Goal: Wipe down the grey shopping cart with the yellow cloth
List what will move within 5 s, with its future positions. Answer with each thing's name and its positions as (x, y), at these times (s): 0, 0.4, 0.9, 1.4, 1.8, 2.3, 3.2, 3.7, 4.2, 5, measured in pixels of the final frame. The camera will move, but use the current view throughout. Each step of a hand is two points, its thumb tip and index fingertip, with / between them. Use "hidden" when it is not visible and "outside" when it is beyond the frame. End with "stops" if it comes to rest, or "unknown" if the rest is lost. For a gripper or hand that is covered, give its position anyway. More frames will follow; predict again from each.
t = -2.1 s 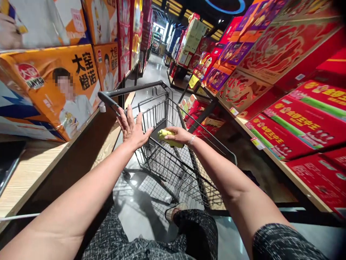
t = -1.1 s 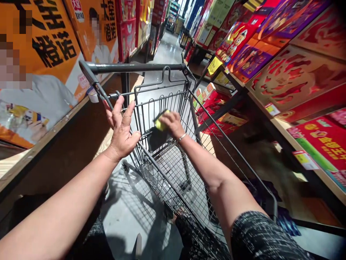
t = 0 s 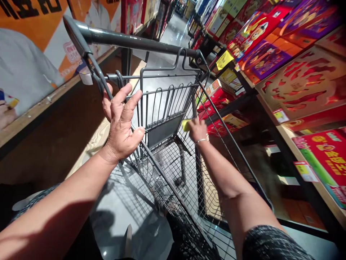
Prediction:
grey wire shopping cart: (173, 155) (178, 154) (175, 152) (175, 160) (174, 158) (174, 158) (172, 159) (173, 162) (168, 164) (181, 168)
yellow cloth: (187, 126) (192, 114) (165, 149) (140, 156) (138, 161) (181, 147) (171, 158) (147, 165) (151, 178) (194, 142)
left hand: (147, 126)/(142, 91) (146, 127)/(141, 92) (146, 126)/(144, 90) (138, 111)/(143, 79) (161, 126)/(167, 107) (162, 126)/(163, 119) (163, 123)/(161, 118) (163, 121)/(158, 120) (165, 120)/(156, 117) (168, 145)/(167, 132)
right hand: (192, 127)/(189, 122) (191, 117)/(189, 111) (166, 156)/(164, 148) (139, 148)/(136, 142) (142, 162)/(139, 155) (185, 146)/(182, 146) (173, 167)/(171, 158) (150, 158)/(147, 148) (155, 181)/(152, 176) (199, 146)/(196, 141)

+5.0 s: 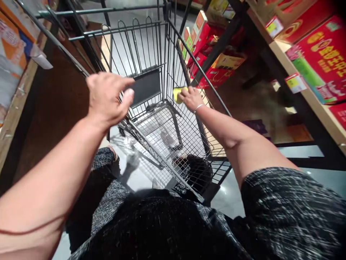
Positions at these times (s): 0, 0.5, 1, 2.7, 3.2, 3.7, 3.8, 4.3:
grey wire shopping cart: (157, 112) (154, 112) (153, 114) (156, 110) (157, 106) stops
yellow cloth: (178, 95) (172, 124) (147, 147) hidden hidden hidden (146, 150) (139, 132)
left hand: (132, 92)/(133, 85) (141, 105)/(144, 106) (136, 101)/(138, 104) (145, 104)/(141, 114) (143, 91)/(143, 96) (134, 77)/(134, 91) (133, 78)/(133, 91) (131, 80)/(137, 91)
right hand: (182, 96)/(180, 94) (177, 135)/(172, 126) (148, 153)/(142, 144) unknown

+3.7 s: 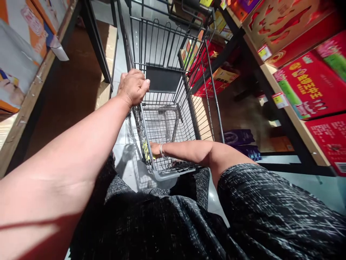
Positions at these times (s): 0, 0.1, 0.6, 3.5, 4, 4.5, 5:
grey wire shopping cart: (167, 107) (167, 107) (169, 107) (171, 113) (173, 111) (170, 108) (174, 107)
yellow cloth: hidden (150, 148) (151, 130) hidden (181, 169) (185, 162) (168, 140)
left hand: (151, 79)/(146, 91) (150, 80)/(146, 92) (148, 82)/(150, 92) (157, 88)/(153, 92) (159, 87)/(155, 98) (152, 85)/(149, 96) (156, 87)/(151, 99)

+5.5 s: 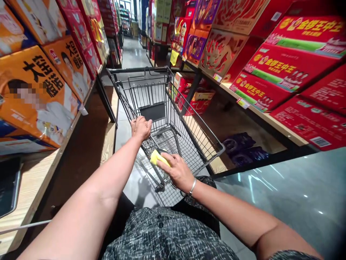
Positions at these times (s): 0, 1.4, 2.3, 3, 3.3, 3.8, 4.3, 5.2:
grey wire shopping cart: (165, 130) (181, 137) (167, 127) (156, 123) (152, 121) stops
yellow cloth: (159, 160) (227, 137) (189, 122) (172, 124) (172, 132) (167, 135) stops
black smartphone: (8, 186) (8, 186) (8, 186) (8, 186) (8, 186) (8, 186) (8, 186) (45, 183)
left hand: (151, 121)/(150, 128) (134, 136)/(130, 132) (124, 159)/(130, 150) (109, 156)/(115, 143) (109, 156)/(110, 140) (105, 172)/(84, 154) (59, 199)/(31, 184) (21, 207)/(2, 199)
right hand: (168, 167)/(157, 162) (235, 141)/(229, 136) (196, 127)/(195, 126) (180, 120)/(181, 119) (171, 148)/(174, 151) (162, 142)/(164, 143) (39, 212)/(30, 207) (53, 175)/(52, 174)

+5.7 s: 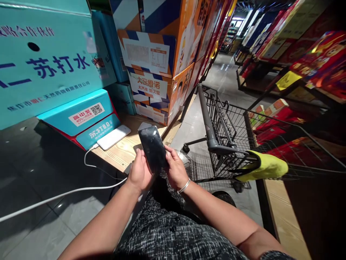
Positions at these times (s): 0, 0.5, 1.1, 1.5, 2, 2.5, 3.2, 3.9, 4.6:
black smartphone: (154, 149) (163, 168) (179, 180) (184, 189) (188, 191) (188, 185) (186, 184) (188, 185) (189, 186)
left hand: (140, 147)/(154, 144) (152, 162)/(170, 159) (166, 173)/(192, 180) (170, 177)/(195, 184) (174, 178)/(199, 185) (174, 176)/(197, 177) (172, 175)/(195, 176) (173, 175)/(197, 178) (174, 176)/(199, 177)
right hand: (167, 151)/(162, 145) (179, 177)/(173, 162) (210, 204)/(209, 181) (209, 237)/(218, 209) (200, 241)/(228, 211) (206, 250)/(220, 205) (202, 230)/(218, 194) (221, 244)/(248, 213) (213, 241)/(239, 221)

